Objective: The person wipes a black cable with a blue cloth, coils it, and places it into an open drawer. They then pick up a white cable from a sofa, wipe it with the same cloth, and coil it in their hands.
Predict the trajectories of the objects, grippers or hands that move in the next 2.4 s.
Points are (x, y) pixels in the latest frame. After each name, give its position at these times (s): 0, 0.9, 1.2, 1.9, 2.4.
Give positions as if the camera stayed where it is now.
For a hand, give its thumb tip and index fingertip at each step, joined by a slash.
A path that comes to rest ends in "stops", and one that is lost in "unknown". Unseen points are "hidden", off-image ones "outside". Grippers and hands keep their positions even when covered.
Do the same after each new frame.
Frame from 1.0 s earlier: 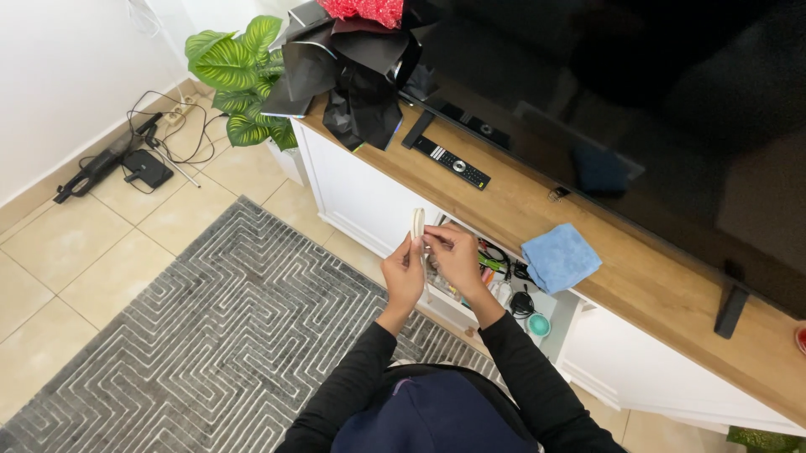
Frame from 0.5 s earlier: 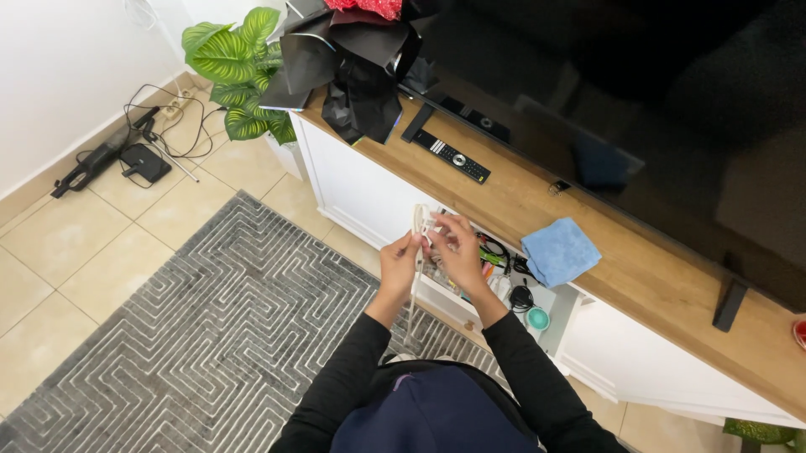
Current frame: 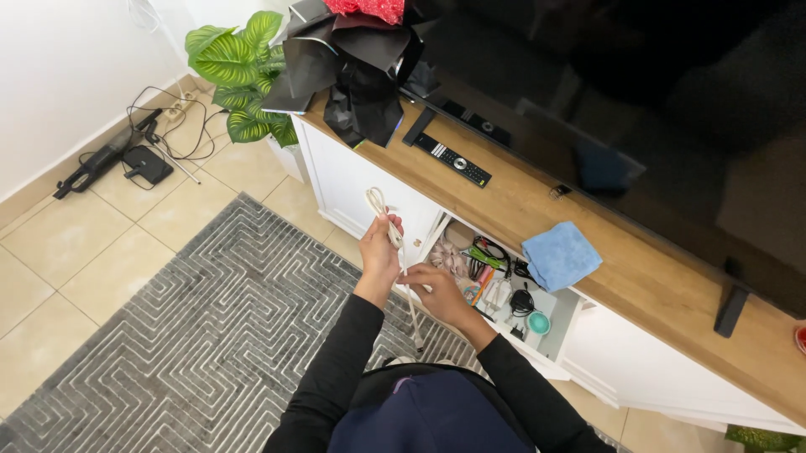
white cable: (393, 235) (424, 242) (429, 239) (431, 241) (433, 245)
left hand: (383, 215)/(389, 210) (415, 243)/(418, 237) (422, 250)/(428, 242) (418, 258)/(429, 248) (426, 259)/(431, 264)
right hand: (411, 285)/(399, 281) (420, 261)/(420, 248) (424, 259)/(433, 236) (424, 264)/(440, 231) (424, 267)/(438, 235)

